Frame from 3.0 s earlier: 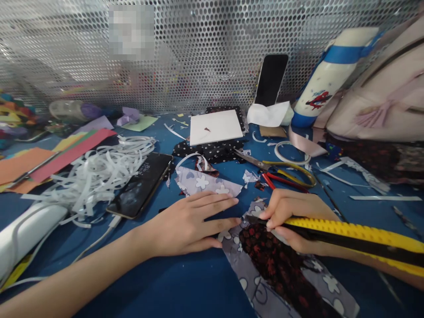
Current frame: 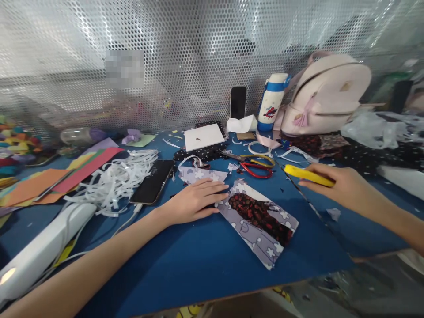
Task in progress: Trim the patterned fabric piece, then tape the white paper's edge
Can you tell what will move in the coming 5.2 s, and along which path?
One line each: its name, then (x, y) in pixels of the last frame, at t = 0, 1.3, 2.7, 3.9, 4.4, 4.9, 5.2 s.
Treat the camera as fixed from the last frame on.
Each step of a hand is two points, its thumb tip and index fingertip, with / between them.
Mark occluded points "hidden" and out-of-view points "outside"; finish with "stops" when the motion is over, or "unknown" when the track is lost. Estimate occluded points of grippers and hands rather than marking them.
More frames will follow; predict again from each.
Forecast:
red-handled scissors: (244, 164) (244, 163) (219, 107) (222, 108) (230, 106) stops
lilac star-patterned fabric piece: (201, 175) (210, 179) (207, 135) (218, 136) (214, 134) stops
left hand: (218, 210)/(230, 196) (210, 171)/(215, 168) (206, 110)/(205, 111) (213, 114)/(212, 113) (198, 113)/(198, 113) (200, 115)/(199, 116) (201, 115)/(201, 117)

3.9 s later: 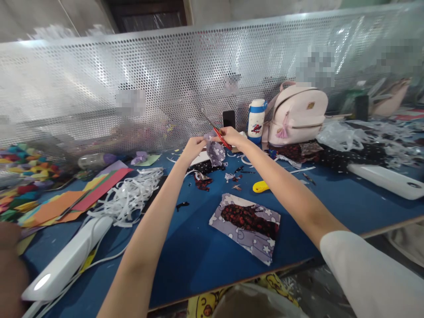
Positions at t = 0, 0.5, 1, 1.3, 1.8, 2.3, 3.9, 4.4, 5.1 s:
red-handled scissors: (216, 130) (222, 128) (222, 129) (220, 128) (221, 128) (221, 129) (223, 126) (250, 123) (246, 145)
lilac star-patterned fabric piece: (215, 152) (211, 150) (211, 151) (210, 152) (214, 153) (210, 153) (210, 157) stops
left hand: (209, 135)/(208, 134) (197, 135)/(197, 135) (199, 136)/(198, 137) (200, 137)/(199, 137) (204, 139)/(204, 140) (202, 134)/(201, 134) unknown
right hand: (208, 142)/(218, 139) (214, 140)/(223, 136) (213, 141)/(223, 137) (212, 141)/(221, 137) (210, 140)/(220, 135) (210, 139)/(220, 134) (211, 129)/(219, 132) (239, 131)/(254, 128) (245, 151)/(255, 144)

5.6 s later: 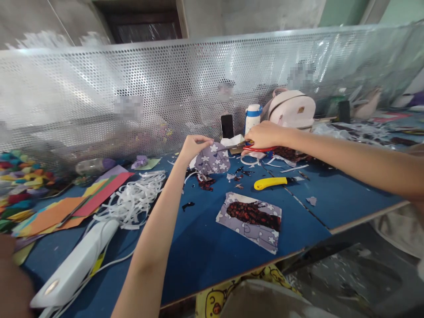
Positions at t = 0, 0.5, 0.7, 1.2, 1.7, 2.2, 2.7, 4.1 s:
red-handled scissors: (244, 146) (245, 145) (244, 146) (238, 147) (237, 147) (232, 148) stops
right hand: (243, 150)/(251, 144) (244, 150)/(252, 145) (242, 152)/(250, 146) (236, 152)/(245, 147) (235, 153)/(244, 147) (230, 155)/(239, 149) stops

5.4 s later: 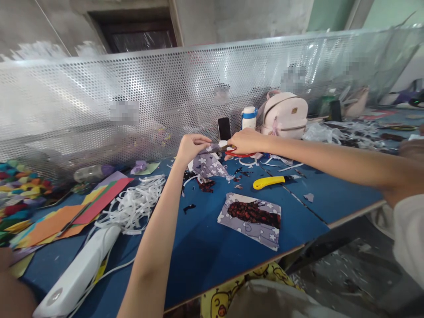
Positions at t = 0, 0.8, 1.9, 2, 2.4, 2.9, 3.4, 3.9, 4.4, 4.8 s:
red-handled scissors: (226, 149) (221, 151) (218, 152) (217, 153) (215, 153) (232, 149) (231, 146) (220, 138) (218, 140) (218, 144)
lilac star-patterned fabric piece: (209, 167) (207, 167) (200, 170) (201, 171) (200, 172) (198, 184) stops
small lilac fabric cutout: hidden hidden hidden hidden (207, 145) (214, 148) (223, 154) (213, 148) (206, 146) (204, 147)
left hand: (209, 145)/(211, 143) (209, 144)/(210, 141) (207, 143)/(207, 141) (207, 143)/(208, 141) (206, 142)/(206, 140) (212, 149)/(212, 144) (222, 155)/(221, 150) (213, 145)/(211, 146) (204, 141)/(202, 141) (199, 139)/(197, 140)
right hand: (225, 155)/(233, 149) (222, 156)/(229, 149) (215, 161)/(226, 152) (214, 161)/(224, 152) (211, 160)/(222, 154) (220, 151)/(230, 156) (220, 155)/(228, 151) (209, 147)/(218, 142) (206, 147)/(216, 145) (214, 149)/(223, 146)

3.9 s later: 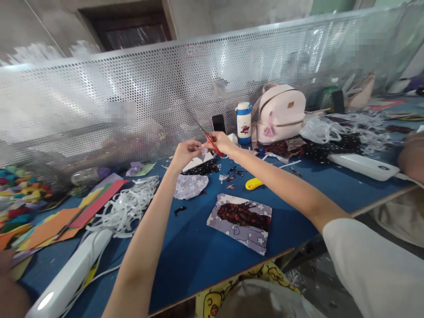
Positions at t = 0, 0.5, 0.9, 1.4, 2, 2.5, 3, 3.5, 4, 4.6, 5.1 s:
red-handled scissors: (209, 139) (208, 140) (209, 145) (208, 147) (208, 147) (208, 148) (209, 149) (208, 148) (208, 148) (208, 147) (212, 145)
small lilac fabric cutout: (203, 149) (197, 146) (195, 148) (197, 151) stops
left hand: (203, 146)/(202, 147) (194, 142)/(193, 141) (189, 140)/(188, 140) (192, 142)/(192, 141) stops
right hand: (197, 148)/(207, 143) (195, 148)/(206, 145) (204, 149)/(214, 146) (203, 154)/(214, 151) (203, 154)/(214, 150) (202, 155)/(215, 151) (204, 155)/(217, 151) (204, 155)/(215, 151) (205, 154)/(215, 150) (205, 155)/(214, 148) (209, 150)/(219, 148)

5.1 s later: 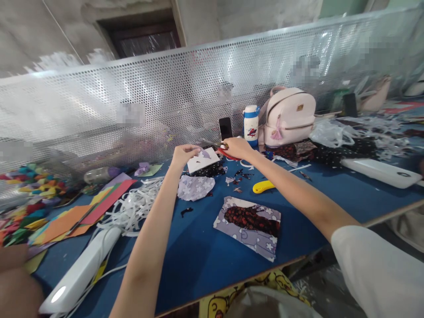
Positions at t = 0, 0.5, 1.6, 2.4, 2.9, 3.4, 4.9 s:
red-handled scissors: (219, 148) (224, 170) stops
small lilac fabric cutout: (204, 155) (209, 145) (238, 178) (238, 199) (237, 201) (236, 197) (236, 193)
left hand: (198, 145)/(198, 145) (202, 138)/(203, 140) (239, 168)/(239, 167) (231, 193)/(234, 185) (229, 194)/(234, 185) (229, 192)/(235, 184) (252, 218)/(253, 199)
right hand: (216, 152)/(226, 150) (218, 167)/(214, 161) (240, 182)/(240, 178) (249, 201)/(240, 195) (249, 205)/(240, 196) (247, 200)/(239, 195) (258, 187)/(261, 184)

